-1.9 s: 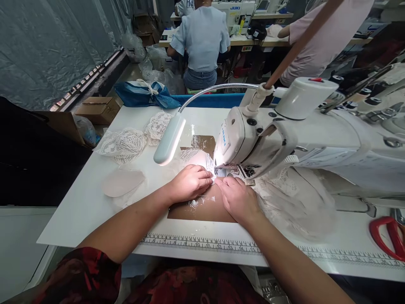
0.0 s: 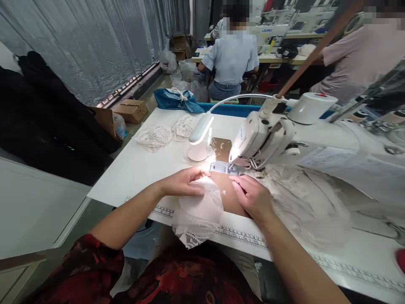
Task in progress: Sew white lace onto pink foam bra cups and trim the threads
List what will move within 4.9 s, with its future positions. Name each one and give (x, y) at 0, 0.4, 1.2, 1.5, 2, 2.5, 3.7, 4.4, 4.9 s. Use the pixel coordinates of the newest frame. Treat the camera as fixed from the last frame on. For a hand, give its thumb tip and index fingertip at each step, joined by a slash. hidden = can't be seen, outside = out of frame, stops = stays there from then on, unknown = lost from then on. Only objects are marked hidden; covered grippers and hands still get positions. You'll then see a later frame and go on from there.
pink foam bra cup with white lace: (200, 205) (215, 189) (217, 192) (215, 188) (213, 184) (213, 182) (213, 180) (214, 173) (213, 168)
left hand: (203, 191)/(209, 179) (216, 177)/(224, 166) (224, 187)/(228, 175) (223, 183)/(228, 171) (224, 189)/(228, 180) (221, 184)/(227, 177) (223, 179)/(230, 176) (223, 176)/(230, 173) (222, 174)/(227, 167)
right hand: (236, 183)/(228, 178) (227, 192)/(225, 196) (233, 184)/(228, 179) (231, 183)/(228, 177) (242, 182)/(232, 175) (239, 184)/(226, 179) stops

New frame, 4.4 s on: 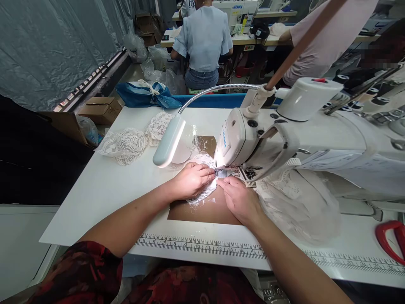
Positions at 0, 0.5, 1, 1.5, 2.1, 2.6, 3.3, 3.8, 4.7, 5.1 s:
pink foam bra cup with white lace: (200, 178) (199, 173) (200, 173) (200, 172) (199, 171) (199, 168) (199, 172) (200, 173) (200, 170) (200, 170)
left hand: (210, 183)/(217, 177) (209, 180)/(214, 170) (201, 187)/(198, 190) (200, 185)/(198, 183) (198, 231)/(208, 233) (203, 203)/(208, 193) (193, 181)/(183, 181) (195, 193)/(184, 191) (207, 190)/(214, 185) (207, 188)/(216, 183)

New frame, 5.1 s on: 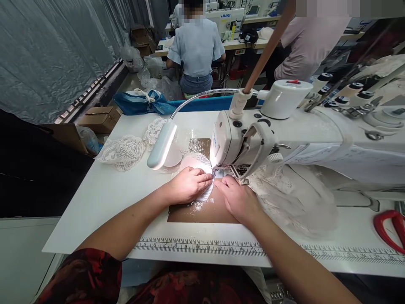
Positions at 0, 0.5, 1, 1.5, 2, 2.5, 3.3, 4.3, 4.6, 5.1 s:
pink foam bra cup with white lace: (197, 171) (196, 170) (196, 172) (197, 172) (197, 172) (195, 171) (195, 168) (193, 169) (198, 184) (198, 186)
left hand: (205, 189)/(213, 183) (208, 190)/(215, 180) (206, 193)/(213, 187) (204, 194)/(212, 192) (205, 195)/(212, 194) (207, 194)/(214, 187) (204, 187)/(213, 179) (205, 180)/(210, 171) (204, 187)/(201, 182) (210, 191)/(213, 182)
right hand: (229, 191)/(216, 187) (229, 192)/(215, 186) (226, 196)/(215, 195) (227, 197)/(216, 197) (227, 195)/(216, 196) (224, 198)/(214, 197) (227, 193)/(215, 190) (229, 191)/(215, 183) (226, 191)/(217, 188) (226, 199)/(219, 200)

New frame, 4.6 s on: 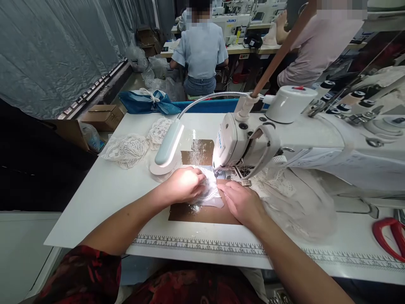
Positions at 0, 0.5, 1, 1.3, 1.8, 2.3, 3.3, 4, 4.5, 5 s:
pink foam bra cup with white lace: (200, 184) (200, 186) (200, 185) (201, 184) (196, 176) (194, 170) (203, 203) (192, 215) (192, 227) (191, 230)
small dark thread snips: hidden hidden hidden hidden hidden hidden (246, 205) (283, 223) (213, 199) (205, 203)
left hand: (206, 187)/(202, 182) (211, 192)/(215, 183) (212, 190)/(215, 182) (213, 191)/(215, 185) (206, 183)/(213, 177) (201, 177)/(210, 172) (201, 214)/(205, 215) (198, 199)/(195, 198) (204, 208)/(199, 210) (207, 213)/(194, 215)
right hand: (228, 192)/(218, 189) (227, 200)/(220, 200) (226, 199)/(219, 198) (226, 199)/(219, 196) (225, 194)/(217, 190) (224, 190)/(214, 182) (262, 225)/(247, 211) (266, 227)/(259, 221) (214, 204)/(205, 194) (206, 205)/(202, 203)

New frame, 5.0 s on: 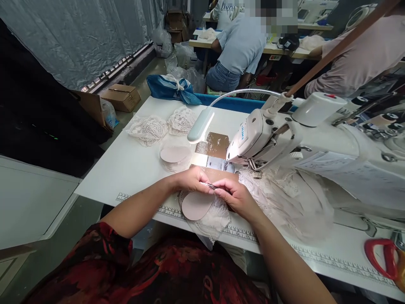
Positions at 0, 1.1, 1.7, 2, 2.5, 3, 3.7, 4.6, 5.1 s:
pink foam bra cup with white lace: (175, 154) (175, 154) (175, 154) (175, 154) (175, 154) (175, 154) (175, 154) (187, 180) (191, 186)
pink foam bra cup with white lace: (199, 205) (209, 204) (215, 200) (216, 203) (207, 204) (211, 209) (209, 204) (226, 216) (228, 215)
small dark thread snips: (215, 187) (227, 187) (231, 184) (233, 185) (229, 187) (226, 190) (218, 186) (227, 200) (218, 175)
left hand: (216, 194)/(203, 194) (202, 193)/(209, 188) (205, 175)/(208, 169) (207, 193)/(198, 192) (210, 186)/(209, 183) (221, 194)/(222, 194) (219, 189)/(212, 192) (199, 162)/(198, 161) (204, 173)/(206, 163)
right hand: (216, 189)/(211, 187) (219, 189)/(218, 190) (222, 185)/(223, 182) (224, 187)/(221, 180) (219, 189)/(221, 186) (219, 190)/(216, 185) (219, 189)/(214, 186) (229, 202)/(225, 205) (211, 178)/(211, 182)

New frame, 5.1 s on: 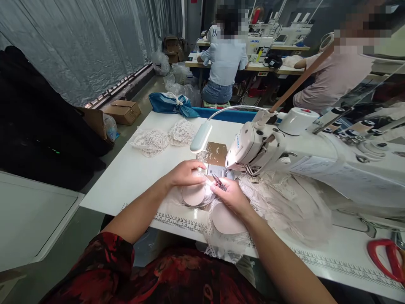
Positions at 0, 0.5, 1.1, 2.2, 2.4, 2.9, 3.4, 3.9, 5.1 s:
pink foam bra cup with white lace: (194, 193) (196, 200) (197, 201) (196, 197) (199, 199) (198, 195) (200, 198) stops
left hand: (205, 180)/(207, 171) (211, 190)/(208, 191) (211, 192)/(207, 193) (201, 183)/(204, 178) (209, 187)/(210, 180) (211, 183)/(204, 187) (213, 188)/(204, 191) (215, 186)/(210, 191) (211, 187)/(212, 188)
right hand: (212, 185)/(213, 190) (219, 181)/(214, 180) (213, 191)/(209, 188) (212, 184)/(210, 183) (211, 185)/(210, 188) (218, 182)/(212, 178) (212, 186)/(209, 184) (212, 186)/(210, 180) (212, 187)/(209, 183)

